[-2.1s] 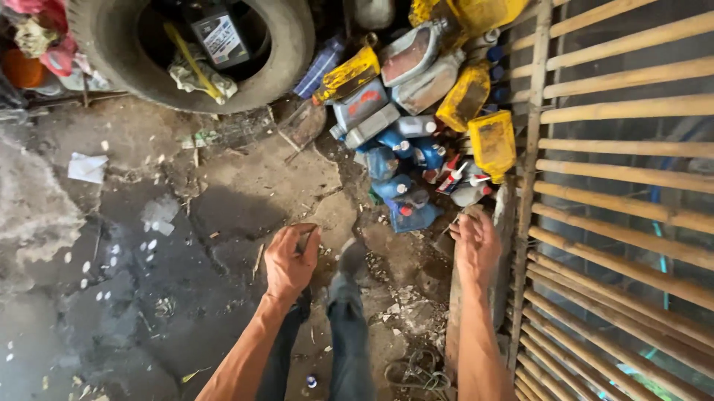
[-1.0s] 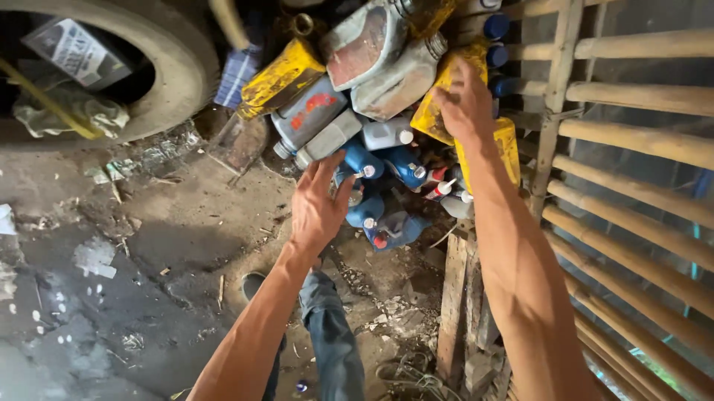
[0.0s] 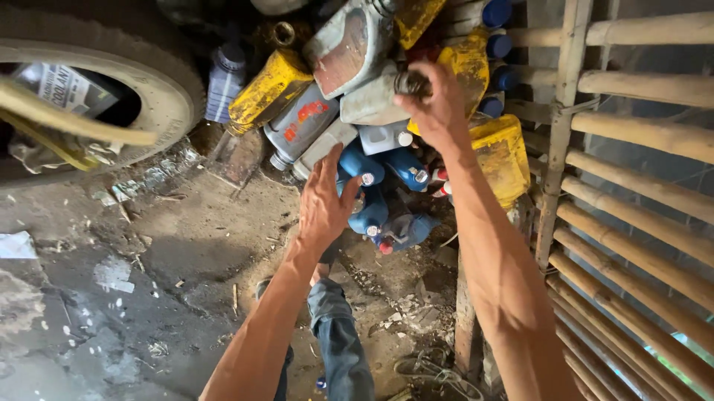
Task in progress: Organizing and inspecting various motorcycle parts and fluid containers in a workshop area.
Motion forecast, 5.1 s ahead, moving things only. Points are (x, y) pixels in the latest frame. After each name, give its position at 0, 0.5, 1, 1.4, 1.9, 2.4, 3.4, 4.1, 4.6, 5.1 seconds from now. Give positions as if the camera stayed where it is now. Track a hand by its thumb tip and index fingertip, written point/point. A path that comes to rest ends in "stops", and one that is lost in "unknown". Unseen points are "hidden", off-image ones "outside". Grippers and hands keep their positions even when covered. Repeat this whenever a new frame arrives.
gray oil bottle with faded label: (377, 100) (369, 136) (354, 243) outside outside outside outside outside outside outside
left hand: (359, 179)/(337, 143) (334, 222)/(314, 187) (273, 363)/(240, 322) outside outside outside outside outside outside outside
right hand: (394, 96)/(414, 66) (388, 150)/(417, 124) (388, 283)/(425, 262) outside outside outside outside outside outside outside

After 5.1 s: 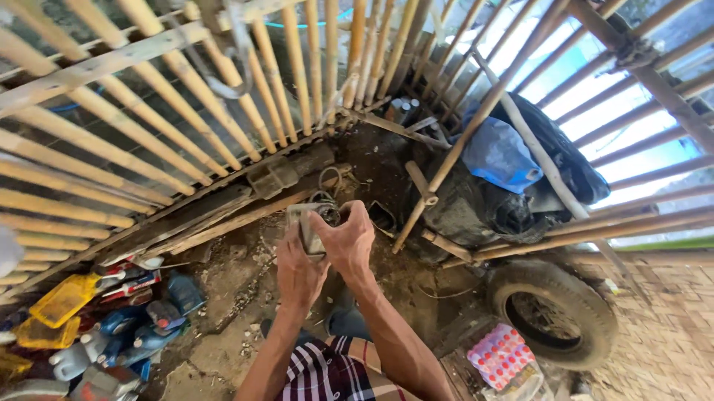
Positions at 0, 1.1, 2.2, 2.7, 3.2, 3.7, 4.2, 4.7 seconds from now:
gray oil bottle with faded label: (311, 226) (346, 164) (387, 117) (394, 120) (399, 100) (393, 102) (389, 126) (388, 131)
left hand: (333, 254)/(293, 220) (357, 194)/(333, 156) (391, 126)/(380, 101) (386, 123)/(387, 101) (388, 124)/(380, 103) (388, 129)/(380, 112) (382, 138)/(376, 122) (381, 138)/(374, 122)
right hand: (312, 217)/(342, 217) (352, 143)/(378, 145) (398, 91)/(417, 102) (407, 102)/(408, 88) (409, 96)/(414, 85) (397, 95)/(403, 87) (395, 117)/(395, 117) (395, 121)/(397, 123)

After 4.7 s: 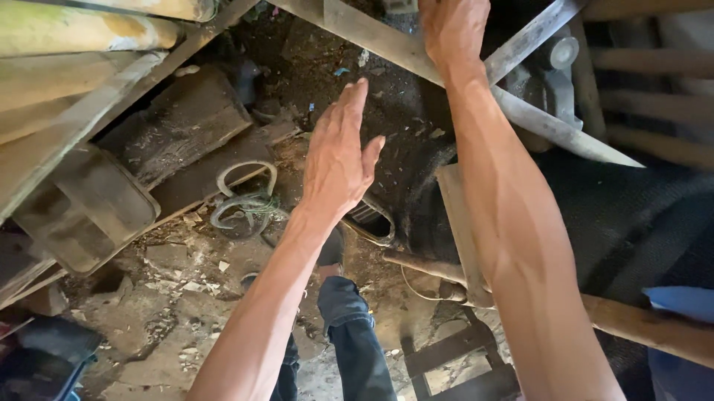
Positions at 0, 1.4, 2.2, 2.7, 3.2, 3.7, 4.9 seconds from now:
gray oil bottle with faded label: (402, 6) outside outside outside outside outside hidden
left hand: (379, 139)/(355, 81) (254, 318)/(206, 294) outside outside outside outside outside
right hand: outside/(438, 8) (270, 263)/(285, 240) outside outside outside outside outside

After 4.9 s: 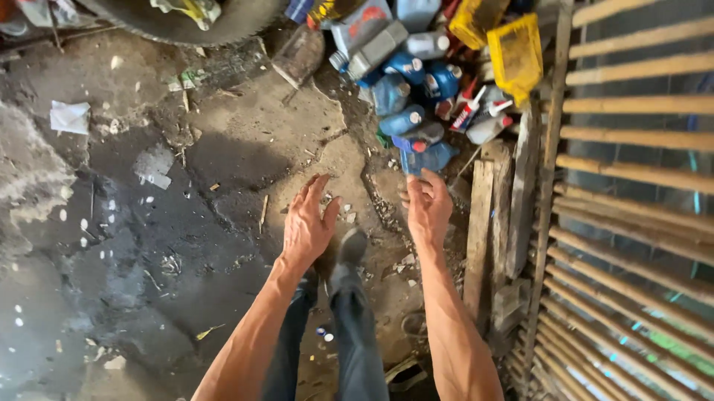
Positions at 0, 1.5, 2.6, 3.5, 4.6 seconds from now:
gray oil bottle with orange label and black cap: (377, 49) (382, 48) (386, 50) (383, 66) (434, 130)
left hand: (337, 199)/(323, 174) (344, 90)/(332, 71) (363, 63)/(364, 78) (380, 77)/(389, 87) (421, 146)/(427, 159)
right hand: (412, 179)/(421, 169) (351, 47)/(364, 72) (406, 59)/(400, 75) (428, 103)/(438, 89) (476, 178)/(492, 168)

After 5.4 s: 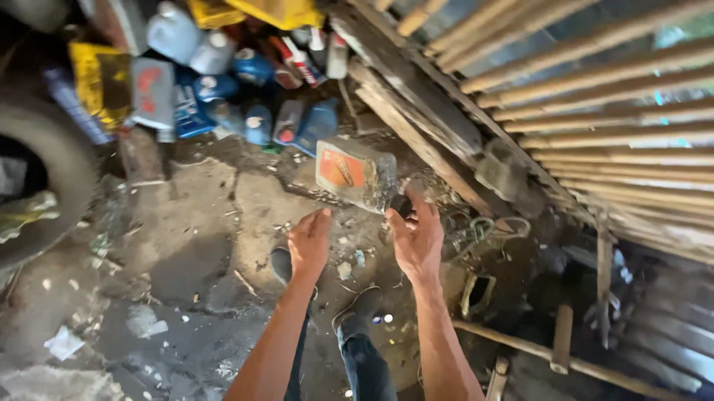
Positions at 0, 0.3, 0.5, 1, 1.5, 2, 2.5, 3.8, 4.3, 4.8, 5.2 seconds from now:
gray oil bottle with orange label and black cap: (356, 176) (427, 209) (467, 232) (538, 279) (575, 301) (600, 288) (649, 296) (642, 266) (625, 257) (610, 250) (612, 253)
left hand: (327, 213)/(324, 212) (387, 239)/(382, 233) (421, 256)/(416, 249) (503, 300)/(489, 281) (533, 311)/(519, 290) (554, 280)/(540, 261) (599, 296)/(589, 277) (626, 286)/(616, 270) (614, 279)/(604, 264) (598, 275)/(586, 261) (602, 276)/(587, 261)
right hand: (390, 212)/(407, 190) (454, 248)/(474, 232) (490, 272)/(507, 260) (550, 319)/(564, 312) (582, 339)/(593, 335) (609, 327)/(621, 327) (657, 332)/(672, 336) (644, 272)/(665, 270) (617, 260)/(632, 256) (606, 252)/(618, 250) (592, 250)/(602, 248)

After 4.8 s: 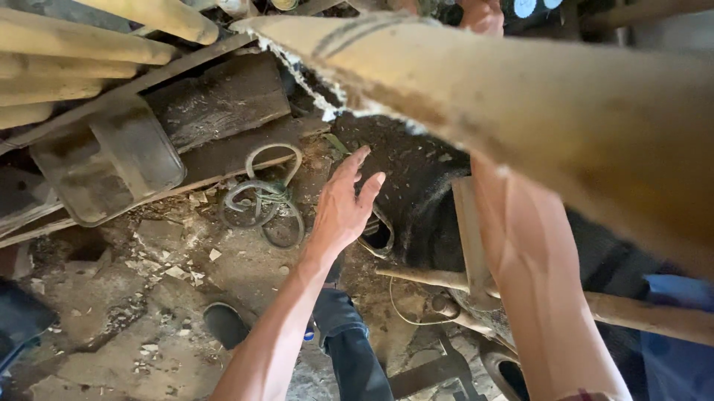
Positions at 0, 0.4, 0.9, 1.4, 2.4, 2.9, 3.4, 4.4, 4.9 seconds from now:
gray oil bottle with orange label and black cap: (446, 10) (456, 14) (467, 19) (467, 20) (467, 20) (467, 20) hidden hidden hidden
left hand: (382, 176)/(363, 146) (385, 174)/(366, 145) (379, 190)/(362, 158) (358, 216)/(339, 183) outside/(177, 374) outside outside outside outside
right hand: (445, 25)/outside (439, 30)/(448, 8) (454, 29)/(456, 24) (466, 79)/(474, 59) (287, 306)/(299, 275) outside/(172, 382) outside outside outside

